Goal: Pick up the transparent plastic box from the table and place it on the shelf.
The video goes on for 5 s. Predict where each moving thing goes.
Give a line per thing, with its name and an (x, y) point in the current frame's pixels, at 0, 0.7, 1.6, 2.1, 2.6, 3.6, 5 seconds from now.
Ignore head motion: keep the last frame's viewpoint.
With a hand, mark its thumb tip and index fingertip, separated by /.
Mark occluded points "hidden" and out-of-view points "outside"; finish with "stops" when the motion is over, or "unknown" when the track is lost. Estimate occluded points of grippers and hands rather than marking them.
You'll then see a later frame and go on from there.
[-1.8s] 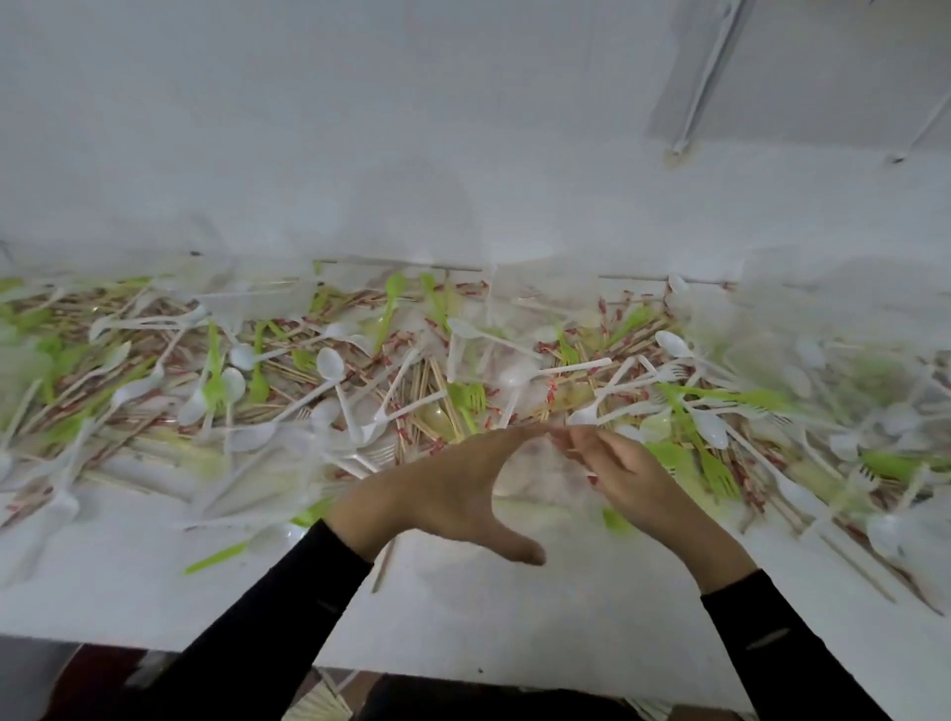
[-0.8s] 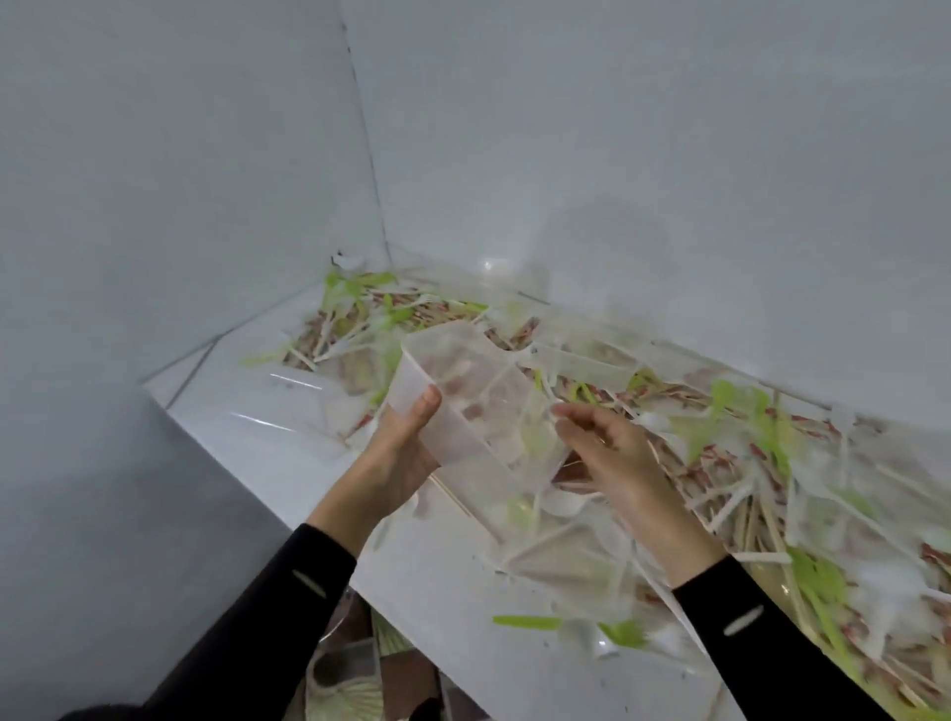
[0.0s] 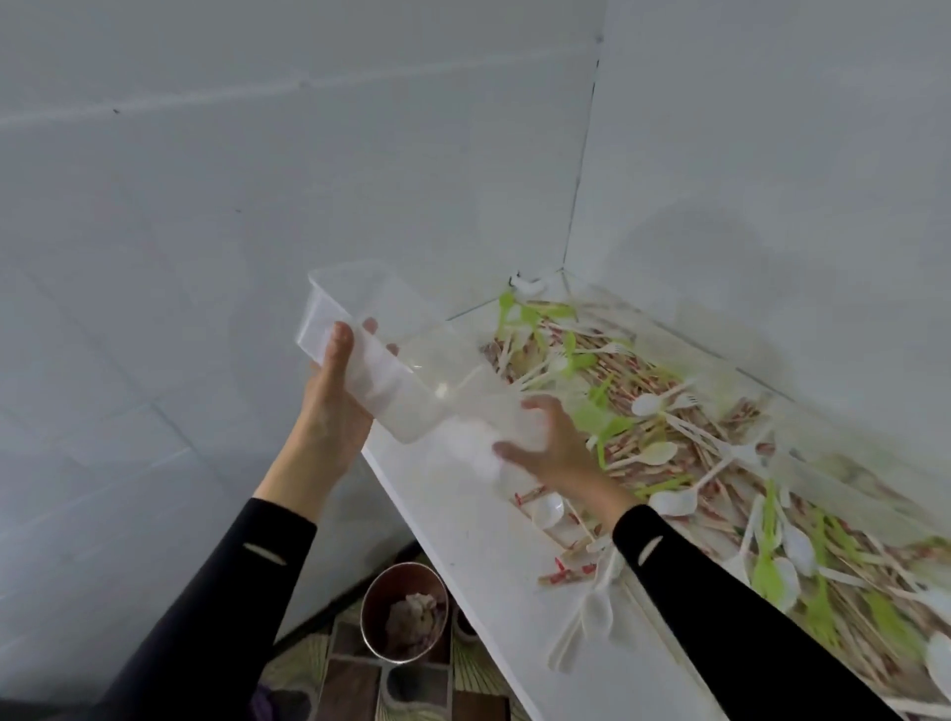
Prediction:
stack of clear plastic boxes: (386, 349) (624, 360) (868, 368) (862, 351) outside outside hidden
left hand: (349, 326)/(360, 304) (597, 312)/(604, 324) (678, 330)/(677, 343) (841, 290)/(796, 298) (825, 438)/(810, 440) outside unknown
right hand: (490, 445)/(518, 407) (758, 349)/(698, 365) (937, 390)/(911, 379) (919, 381)/(913, 373) outside unknown

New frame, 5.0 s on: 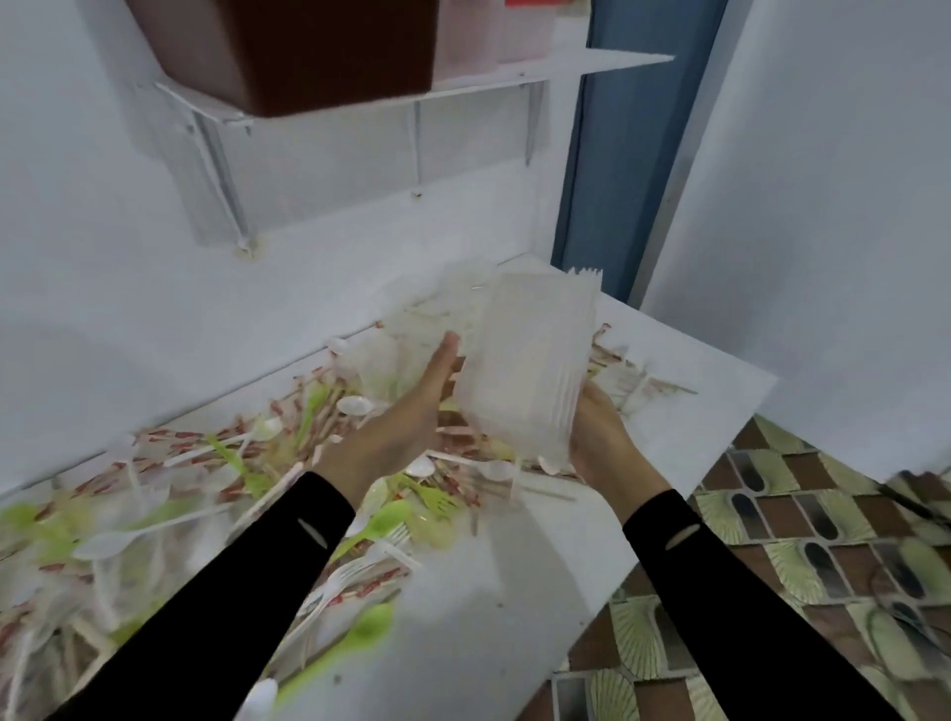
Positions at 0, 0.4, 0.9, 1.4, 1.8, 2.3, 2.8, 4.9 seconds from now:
stack of clear plastic boxes: (530, 364) (657, 382) (640, 399) (602, 341) (566, 302) (522, 235) (581, 241) (512, 257)
left hand: (457, 336)/(487, 364) (564, 415)/(547, 422) (589, 335)/(580, 339) (443, 296)/(449, 302) (415, 310)/(417, 311) (502, 228)/(481, 223) (525, 223)/(527, 224) (508, 273)/(483, 258)
right hand: (540, 383)/(535, 374) (696, 351)/(688, 349) (655, 345)/(638, 334) (617, 294)/(608, 287) (580, 259)/(574, 271) (532, 232)/(512, 240) (589, 238)/(583, 244) (540, 238)/(540, 248)

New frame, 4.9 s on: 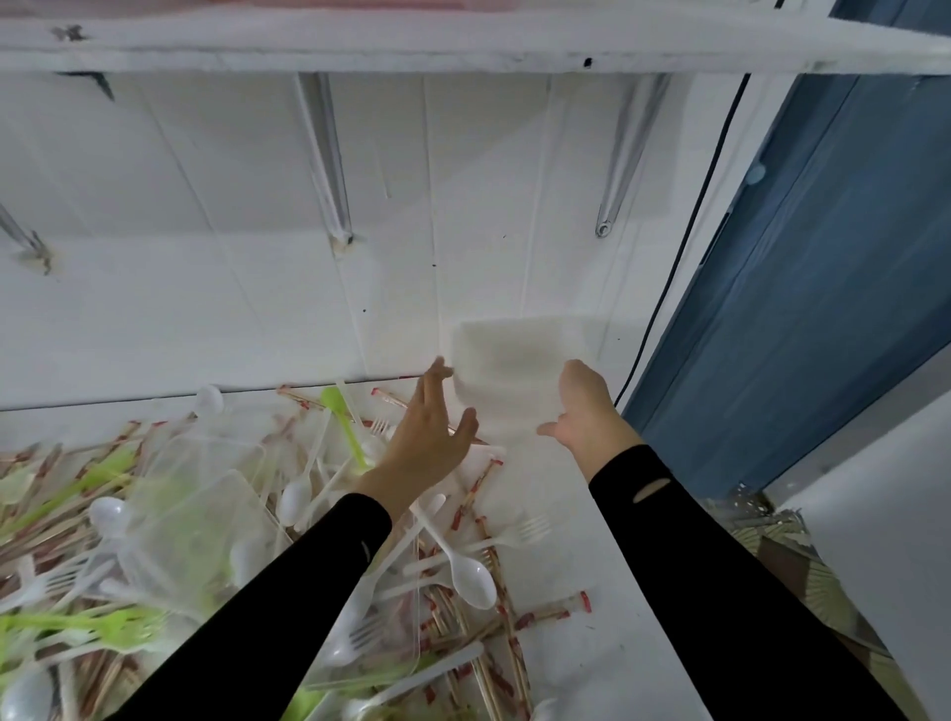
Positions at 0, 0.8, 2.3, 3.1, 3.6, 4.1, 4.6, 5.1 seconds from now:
left hand: (467, 409)/(445, 366) (347, 459)/(361, 447) outside outside outside outside outside outside
right hand: (563, 369)/(577, 376) (510, 462)/(540, 422) (80, 590)/(65, 544) (212, 513)/(242, 479) outside (130, 535)/(150, 522) outside outside

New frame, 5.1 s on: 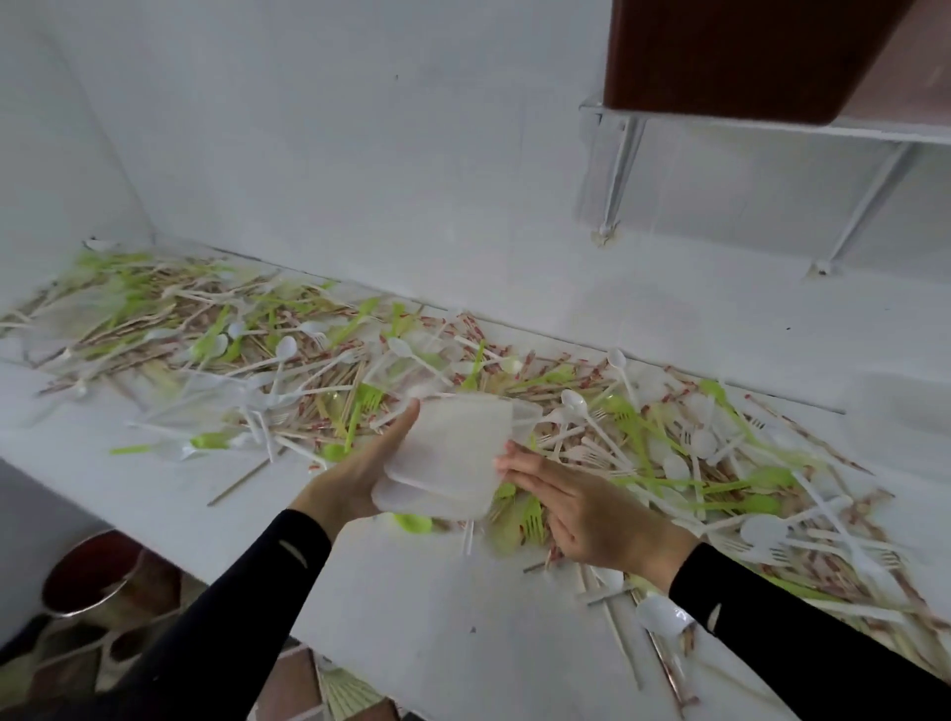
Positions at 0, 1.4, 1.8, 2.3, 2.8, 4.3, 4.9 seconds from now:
stack of clear plastic lids: (446, 453) (204, 394) (131, 361) (86, 376) (20, 395) (141, 322) (130, 305)
left hand: (421, 410)/(451, 439) (183, 371)/(202, 380) (82, 326)/(131, 339) (68, 362)/(87, 357) outside/(13, 378) (127, 297)/(145, 311) (106, 279)/(130, 294)
right hand: (555, 491)/(499, 461) (385, 356)/(391, 325) (262, 267)/(244, 239) (138, 315)/(121, 303) (240, 371)/(239, 372) (298, 322)/(310, 303) (283, 254)/(280, 239)

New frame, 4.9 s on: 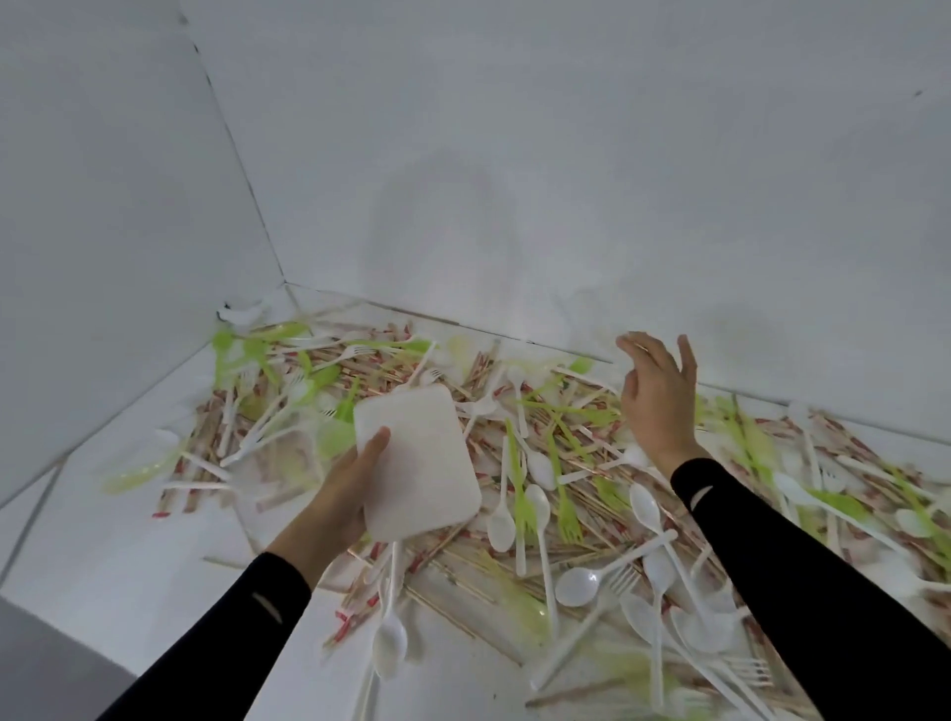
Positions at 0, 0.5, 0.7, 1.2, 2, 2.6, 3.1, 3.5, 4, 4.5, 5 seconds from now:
stack of clear plastic lids: (418, 462) (428, 437) (424, 438) (414, 437) (395, 427) (444, 401) (497, 400) (505, 387) (595, 391) outside hidden
left hand: (384, 430)/(402, 438) (380, 390)/(411, 401) (374, 394)/(412, 402) (377, 401)/(402, 410) (250, 455)/(245, 457) (371, 359)/(384, 368) (351, 321)/(350, 320) (348, 315)/(344, 312) (529, 384)/(537, 371) outside unknown
right hand: (641, 369)/(624, 342) (474, 408)/(492, 389) (441, 418)/(464, 393) (423, 404)/(420, 411) (400, 399)/(400, 409) (458, 373)/(453, 394) (508, 383)/(500, 398) (520, 372)/(508, 381) (656, 369)/(600, 370) outside unknown

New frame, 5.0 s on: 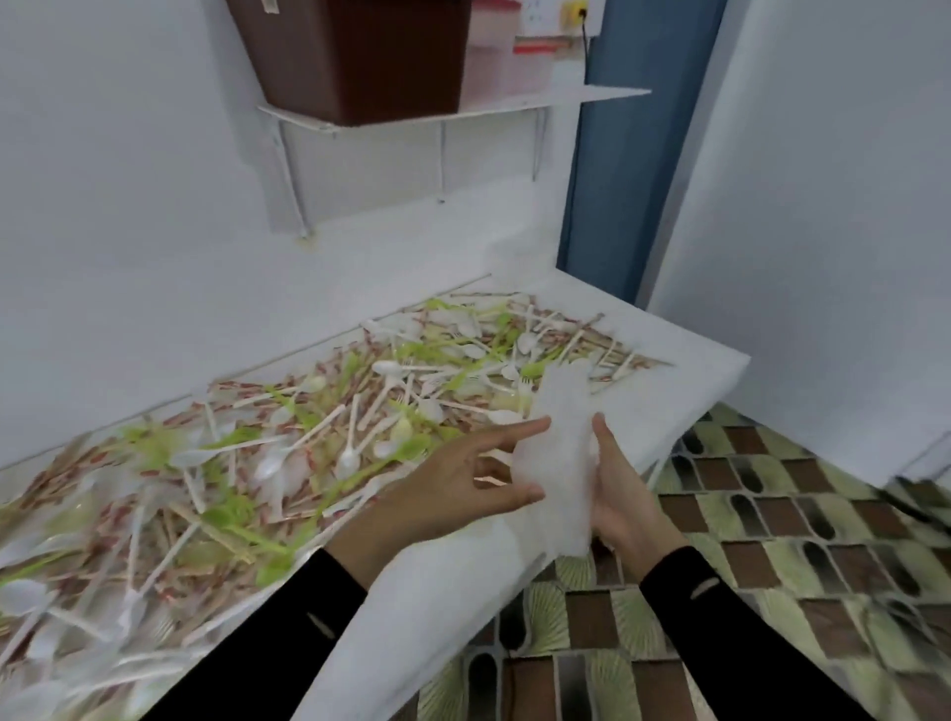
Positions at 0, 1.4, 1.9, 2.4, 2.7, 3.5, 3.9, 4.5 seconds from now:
stack of clear plastic lids: (562, 458) (679, 343) (658, 332) (645, 299) (650, 278) (620, 266) (615, 281) (599, 260)
left hand: (544, 491)/(553, 420) (695, 303)/(702, 281) (651, 282)/(655, 258) (664, 262)/(665, 246) (675, 245)/(670, 219) (597, 264)/(589, 257) (584, 280)/(580, 273) (557, 253)/(563, 252)
right hand: (598, 414)/(546, 433) (687, 338)/(661, 345) (653, 333)/(635, 343) (640, 303)/(623, 308) (641, 278)/(619, 287) (641, 270)/(650, 252) (643, 286)/(638, 273) (637, 259)/(622, 256)

